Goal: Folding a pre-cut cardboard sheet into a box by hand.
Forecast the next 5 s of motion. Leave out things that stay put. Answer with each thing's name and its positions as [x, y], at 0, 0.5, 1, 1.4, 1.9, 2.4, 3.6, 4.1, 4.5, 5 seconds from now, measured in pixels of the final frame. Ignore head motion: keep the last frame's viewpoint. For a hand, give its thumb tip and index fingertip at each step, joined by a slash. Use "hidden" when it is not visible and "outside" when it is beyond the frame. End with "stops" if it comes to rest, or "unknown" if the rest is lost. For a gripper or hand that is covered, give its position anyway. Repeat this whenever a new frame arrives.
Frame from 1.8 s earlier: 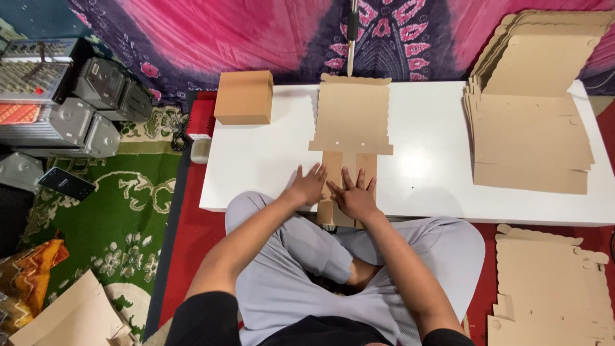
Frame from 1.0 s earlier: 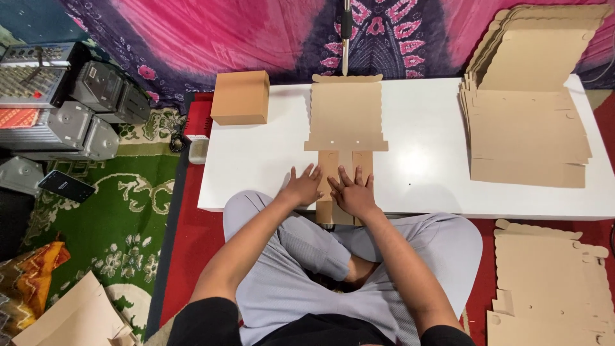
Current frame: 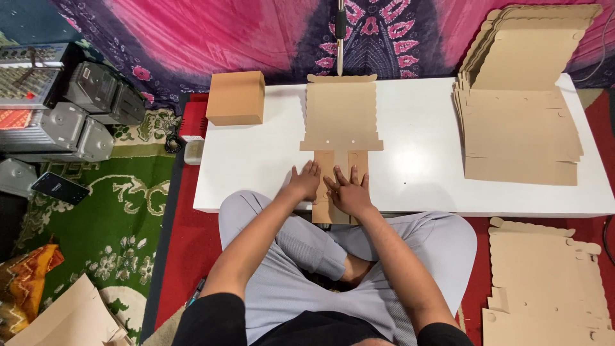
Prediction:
pre-cut brown cardboard box sheet: [341, 147] [341, 147] [341, 147] [342, 148] [341, 148] [341, 147] [335, 153] [338, 158] [352, 182] [353, 174]
left hand: [313, 205]/[319, 168] [314, 218]/[319, 197] [318, 177]/[319, 158] [315, 203]/[318, 186] [317, 195]/[319, 178] [326, 175]/[319, 152] [308, 218]/[328, 194] [309, 214]/[329, 195] [303, 232]/[328, 229] [326, 170]/[315, 156]
right hand: [329, 192]/[326, 180] [330, 192]/[326, 179] [329, 192]/[327, 180] [329, 193]/[326, 180] [329, 193]/[327, 180] [329, 193]/[327, 180] [373, 184]/[378, 174] [366, 186]/[372, 176] [378, 179]/[405, 164] [380, 171]/[403, 158]

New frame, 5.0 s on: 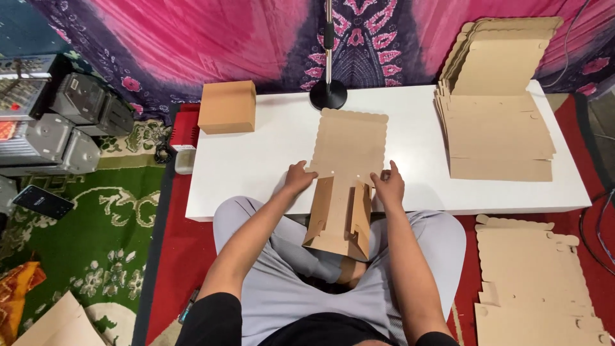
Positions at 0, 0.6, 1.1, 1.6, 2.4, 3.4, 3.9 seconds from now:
left hand: [318, 176]/[307, 163] [318, 178]/[300, 169] [317, 181]/[300, 173] [316, 181]/[301, 172] [318, 182]/[307, 166] [317, 185]/[316, 170] [312, 185]/[314, 175]
right hand: [372, 174]/[392, 162] [363, 178]/[381, 162] [367, 183]/[383, 164] [370, 174]/[388, 160] [360, 190]/[354, 173] [355, 194]/[357, 184] [360, 190]/[358, 186]

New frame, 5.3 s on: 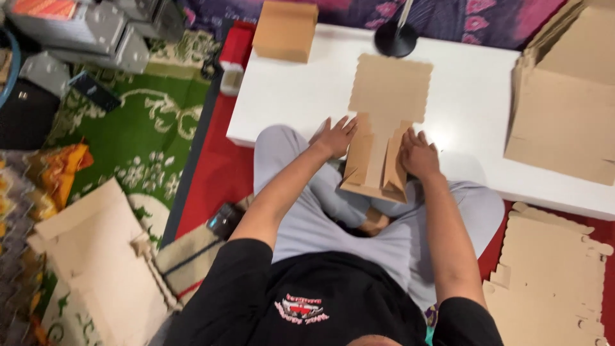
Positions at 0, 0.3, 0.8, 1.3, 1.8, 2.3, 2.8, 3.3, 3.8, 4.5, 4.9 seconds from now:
pre-cut brown cardboard box sheet: [383, 127] [384, 123] [388, 131] [380, 134] [384, 127] [385, 128] [387, 130] [381, 142] [378, 151] stops
left hand: [342, 145]/[356, 127] [341, 147]/[355, 129] [348, 140]/[364, 120] [344, 140]/[359, 119] [349, 139]/[352, 143] [350, 142]/[361, 135] [350, 168]/[372, 143] [343, 156]/[358, 155] [354, 125]/[346, 108] [358, 133]/[354, 114] [359, 129]/[352, 109]
right hand: [403, 148]/[405, 133] [399, 149]/[402, 137] [404, 160]/[407, 138] [405, 159]/[402, 130] [398, 155]/[402, 141] [406, 149]/[410, 136] [406, 144]/[411, 136] [407, 155]/[405, 152] [416, 140]/[425, 126] [422, 121]/[434, 116] [410, 126]/[420, 113]

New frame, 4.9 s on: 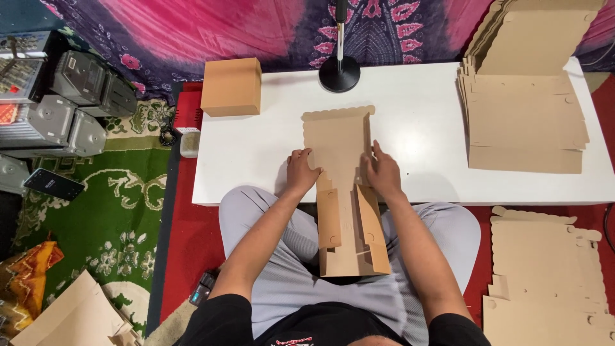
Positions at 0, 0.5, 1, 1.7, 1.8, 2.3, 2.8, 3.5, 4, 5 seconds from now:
left hand: [321, 170]/[310, 151] [323, 171]/[311, 151] [318, 180]/[311, 153] [315, 180]/[315, 155] [316, 180]/[314, 153] [314, 158]/[292, 135] [317, 157]/[310, 152] [321, 169]/[320, 151] [322, 173]/[319, 148] [316, 175]/[321, 128]
right hand: [367, 159]/[375, 144] [367, 165]/[363, 153] [374, 163]/[371, 150] [369, 162]/[376, 151] [370, 161]/[377, 151] [368, 158]/[367, 155] [366, 159]/[369, 157] [371, 166]/[368, 159] [363, 183]/[364, 160] [369, 190]/[348, 135]

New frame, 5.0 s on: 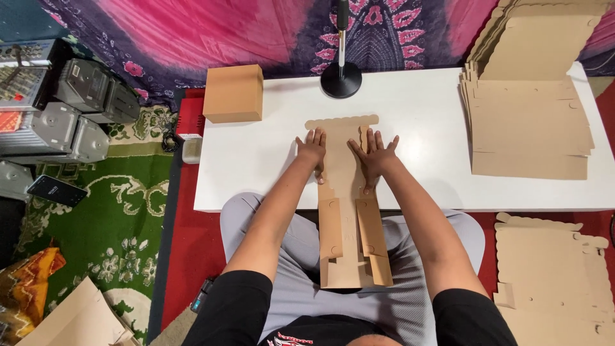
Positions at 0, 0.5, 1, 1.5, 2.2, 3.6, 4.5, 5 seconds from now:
left hand: [317, 182]/[323, 135] [319, 183]/[324, 135] [321, 184]/[324, 135] [324, 180]/[325, 176] [320, 190]/[321, 153] [320, 184]/[322, 187] [320, 191]/[320, 146] [315, 190]/[320, 145]
right hand: [371, 197]/[350, 142] [375, 193]/[348, 141] [375, 193]/[349, 138] [367, 177]/[356, 150] [370, 194]/[358, 156] [377, 196]/[362, 167] [351, 150]/[356, 135] [363, 174]/[359, 157]

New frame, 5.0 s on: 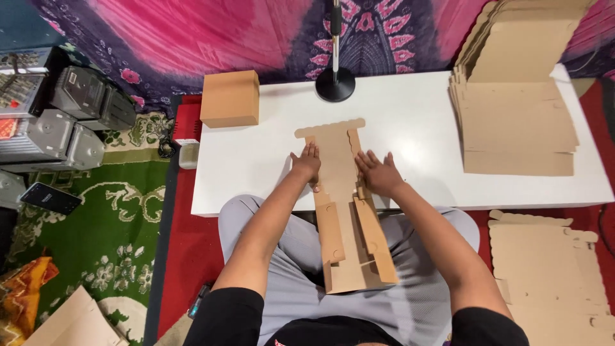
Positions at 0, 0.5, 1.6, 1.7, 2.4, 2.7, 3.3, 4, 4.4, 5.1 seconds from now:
left hand: [313, 192]/[317, 148] [318, 197]/[321, 152] [315, 194]/[323, 153] [315, 195]/[323, 153] [318, 196]/[324, 151] [318, 196]/[323, 151] [323, 197]/[323, 163] [329, 184]/[318, 172] [329, 175]/[320, 163] [317, 161]/[314, 146]
right hand: [360, 174]/[356, 159] [365, 196]/[363, 178] [364, 182]/[364, 162] [364, 184]/[364, 162] [364, 148]/[361, 136] [363, 141]/[360, 131] [373, 186]/[370, 168] [369, 186]/[376, 168] [366, 175]/[378, 156] [382, 159]/[392, 139]

